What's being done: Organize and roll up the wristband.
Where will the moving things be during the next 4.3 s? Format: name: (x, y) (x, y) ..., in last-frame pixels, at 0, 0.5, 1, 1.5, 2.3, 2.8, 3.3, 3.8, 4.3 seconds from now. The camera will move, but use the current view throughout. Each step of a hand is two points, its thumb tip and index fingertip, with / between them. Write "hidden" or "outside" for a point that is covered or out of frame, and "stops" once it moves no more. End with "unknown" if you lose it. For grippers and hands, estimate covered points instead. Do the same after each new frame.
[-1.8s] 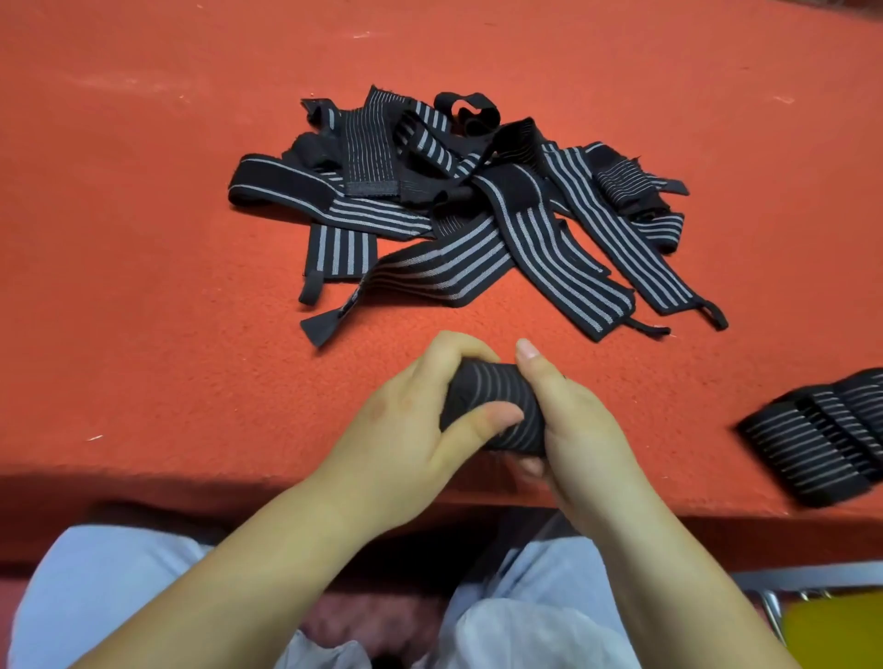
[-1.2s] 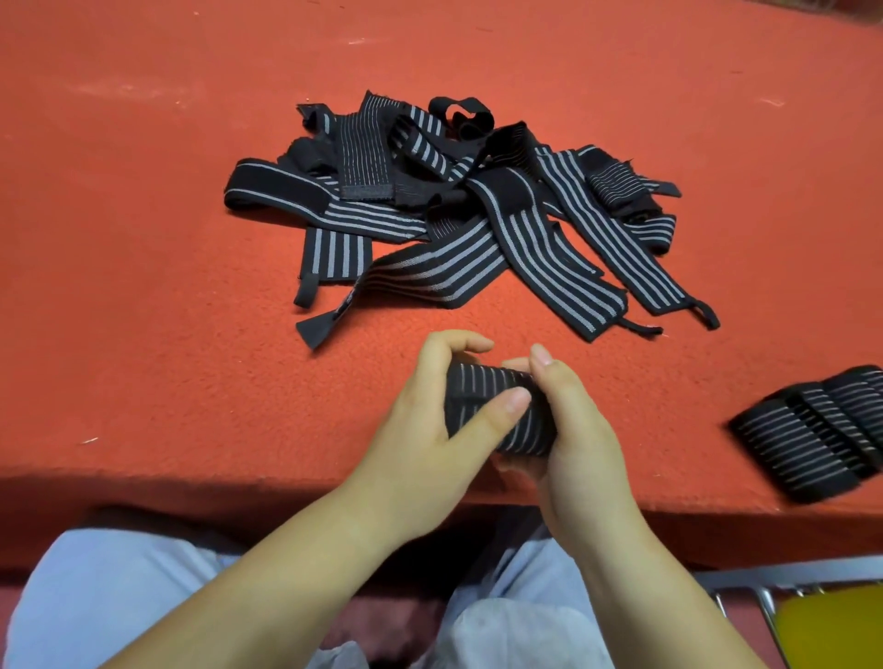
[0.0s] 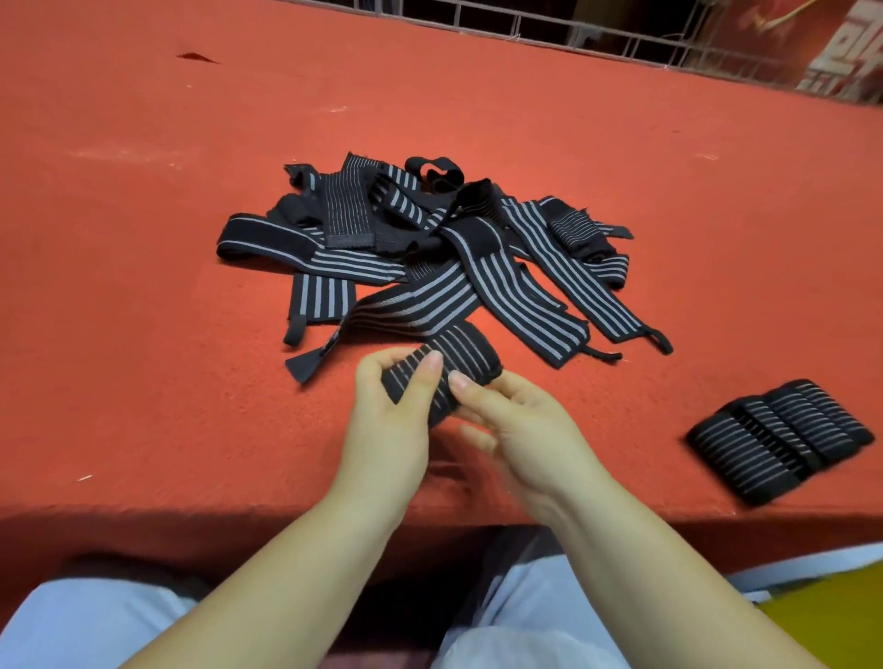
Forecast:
rolled black pinstriped wristband: (443, 372) (595, 412) (793, 397) (868, 388) (847, 402) stops
rolled black pinstriped wristband: (742, 457) (742, 457) (742, 457) (742, 457) (742, 457) (748, 454) (731, 436) stops
left hand: (440, 347)/(425, 347) (584, 405)/(587, 412) (795, 393)/(760, 403) (838, 381)/(832, 394) (716, 423)/(682, 434) (732, 423)/(714, 418) (670, 375)/(663, 377) (475, 302)/(471, 300) (413, 269)/(410, 258)
right hand: (440, 379)/(438, 373) (600, 401)/(601, 400) (800, 380)/(810, 383) (871, 370)/(867, 372) (807, 377)/(810, 368) (761, 443)/(769, 433) (730, 384)/(739, 379) (507, 330)/(513, 325) (435, 265)/(434, 250)

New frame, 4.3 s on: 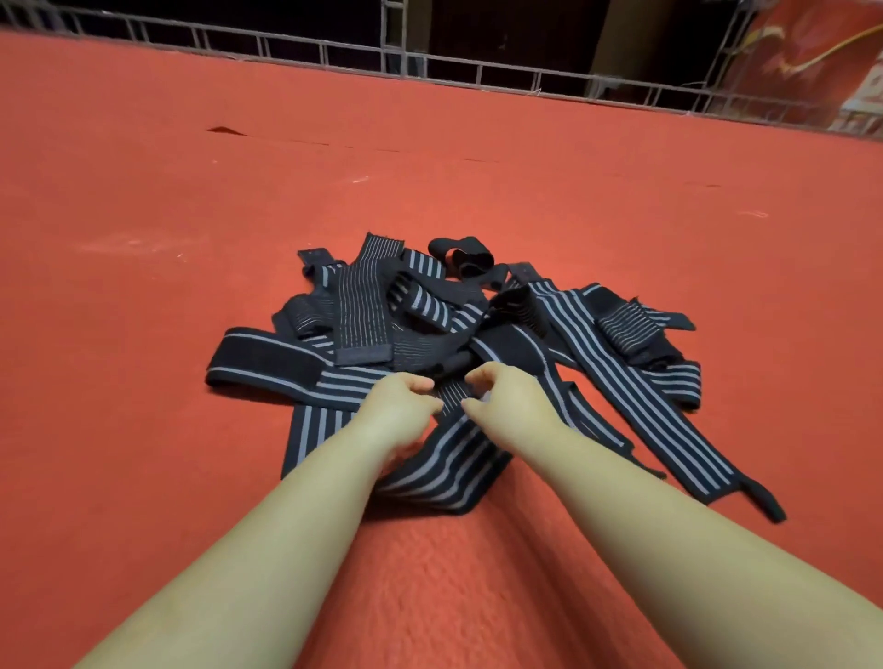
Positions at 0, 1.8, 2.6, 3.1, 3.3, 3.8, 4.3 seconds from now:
black pinstriped wristband: hidden (520, 550) outside outside outside outside outside
left hand: (438, 404)/(434, 384) (552, 552)/(576, 504) (437, 667)/outside outside/(382, 641) outside/(500, 659) outside/(570, 642) (387, 455)/(405, 449)
right hand: (465, 399)/(463, 375) (503, 471)/(489, 481) (596, 606)/(632, 648) (607, 625)/(643, 638) outside/(646, 607) (791, 667)/(794, 597) (483, 481)/(486, 447)

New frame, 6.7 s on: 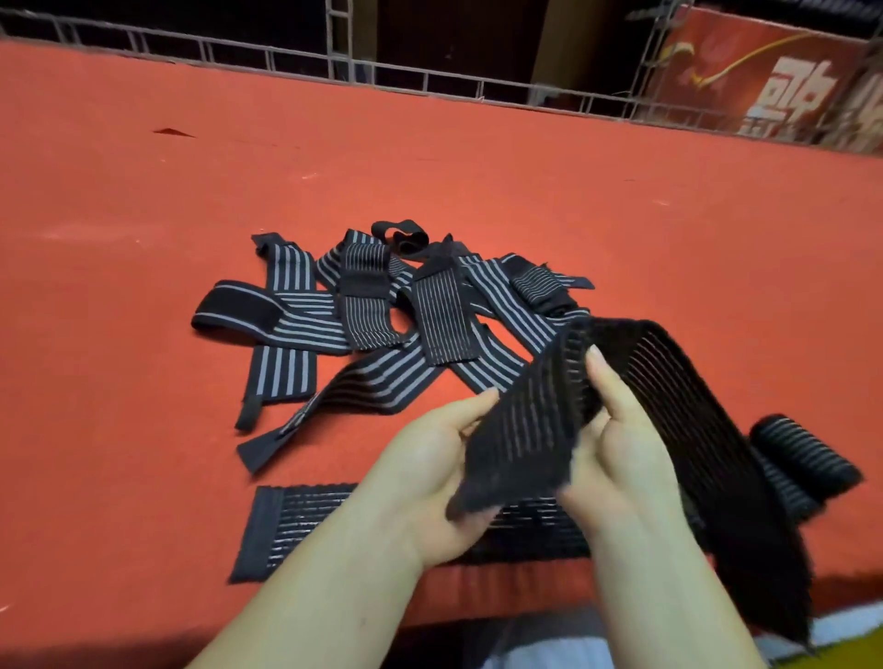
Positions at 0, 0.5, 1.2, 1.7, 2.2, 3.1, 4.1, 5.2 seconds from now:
black pinstriped wristband: (504, 535) (504, 535) (504, 535) (504, 535) (504, 535) (504, 535) (504, 535) (502, 569)
black pinstriped wristband with velcro patch: hidden (618, 391) (533, 415) (478, 448) (452, 474) (428, 487) (472, 518) (450, 557)

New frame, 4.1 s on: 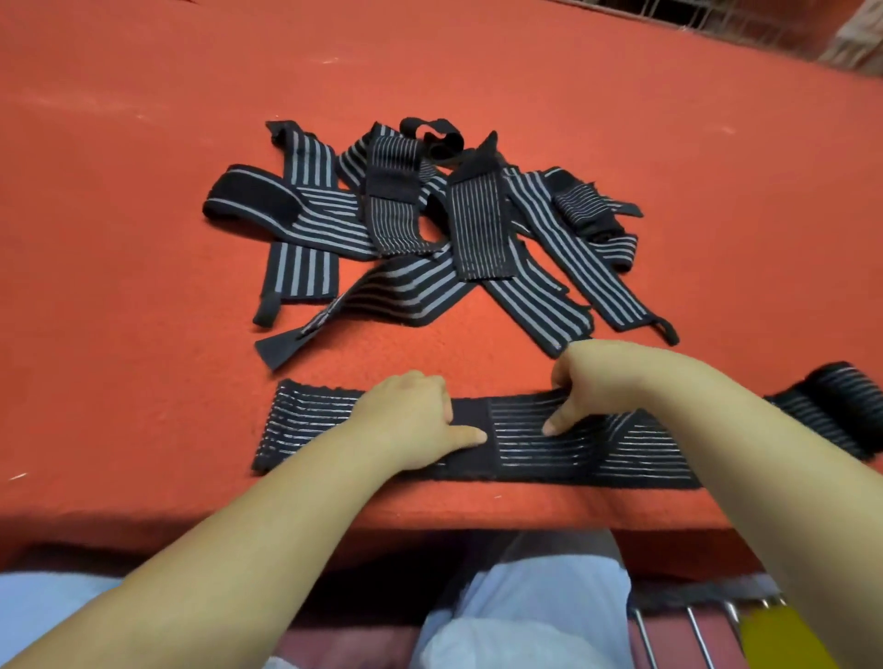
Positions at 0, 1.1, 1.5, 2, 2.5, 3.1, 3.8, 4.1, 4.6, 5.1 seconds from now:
black pinstriped wristband: (642, 459) (528, 486) hidden hidden hidden hidden hidden hidden hidden hidden
black pinstriped wristband with velcro patch: (499, 436) (477, 470) (419, 514) (415, 467) (411, 465) (417, 471) (419, 470) (418, 457) (420, 462) (422, 451)
left hand: (485, 428)/(445, 416) (315, 393)/(295, 397) (398, 336)/(407, 340) (411, 366)/(418, 361) (399, 390)/(401, 377) (406, 381)/(416, 355) (409, 386)/(410, 360) (401, 398)/(399, 379) (408, 397)/(405, 365) (409, 391)/(412, 347)
right hand: (535, 432)/(565, 405) (423, 411)/(457, 415) (410, 412)/(424, 392) (435, 358)/(426, 361) (431, 380)/(426, 374) (442, 382)/(443, 354) (440, 384)/(439, 368) (436, 381)/(429, 366) (438, 353)/(423, 384) (443, 392)/(441, 355)

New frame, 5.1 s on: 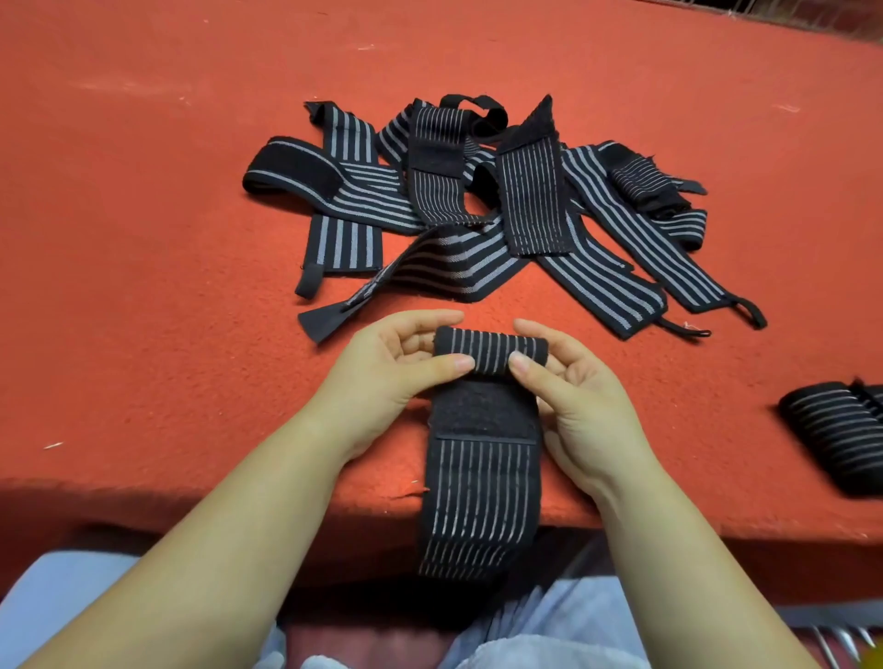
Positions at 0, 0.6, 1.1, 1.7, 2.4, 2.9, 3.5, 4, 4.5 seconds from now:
black pinstriped wristband with velcro patch: (484, 435) (491, 436) (496, 436) (499, 431) (527, 404) (525, 396) (523, 385) (529, 387) (513, 356)
left hand: (469, 365)/(472, 316) (478, 354)/(480, 318) (450, 384)/(471, 338) (507, 385)/(507, 352) (525, 321)/(535, 326) unknown
right hand: (510, 366)/(504, 326) (500, 390)/(512, 317) (502, 346)/(489, 328) (511, 343)/(496, 357) (541, 357)/(542, 298) unknown

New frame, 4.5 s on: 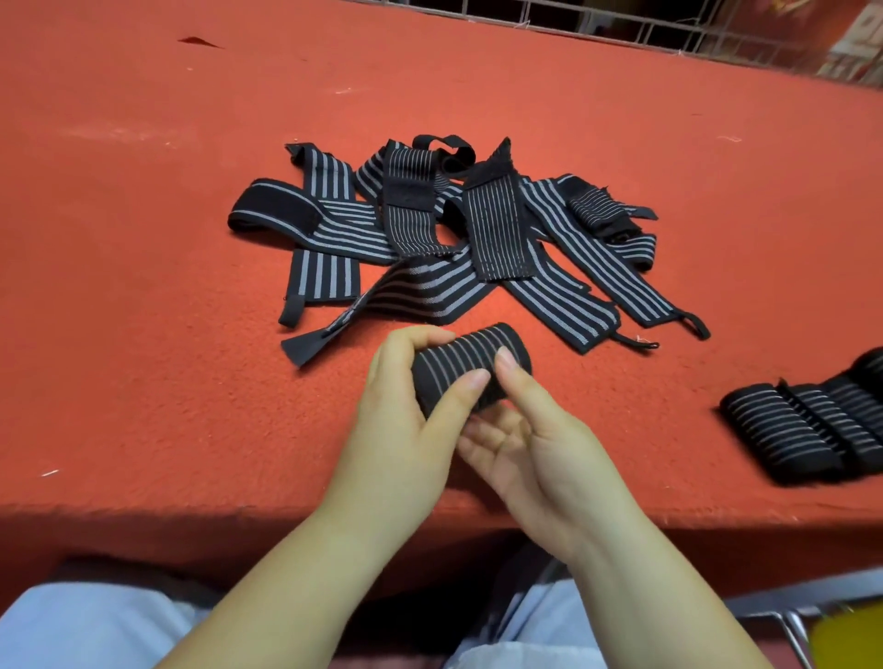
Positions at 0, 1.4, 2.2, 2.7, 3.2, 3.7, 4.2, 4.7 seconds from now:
black pinstriped wristband with velcro patch: (469, 370) outside hidden hidden hidden hidden outside outside
black pinstriped wristband with velcro patch: (497, 219) (497, 219) (497, 219) (499, 221) (504, 195) (559, 180) (506, 344) (519, 340)
left hand: (485, 376)/(465, 342) outside/(882, 400) (694, 296)/(690, 283) (506, 267)/(496, 253) (509, 214)/(511, 202) (519, 229)/(525, 209) (434, 287)/(454, 277) (513, 306)/(477, 237)
right hand: (486, 360)/(452, 369) outside (745, 315)/(733, 311) (516, 269)/(529, 258) (516, 225)/(516, 220) (612, 59)/(593, 60) (523, 370)/(511, 394) (521, 326)/(508, 305)

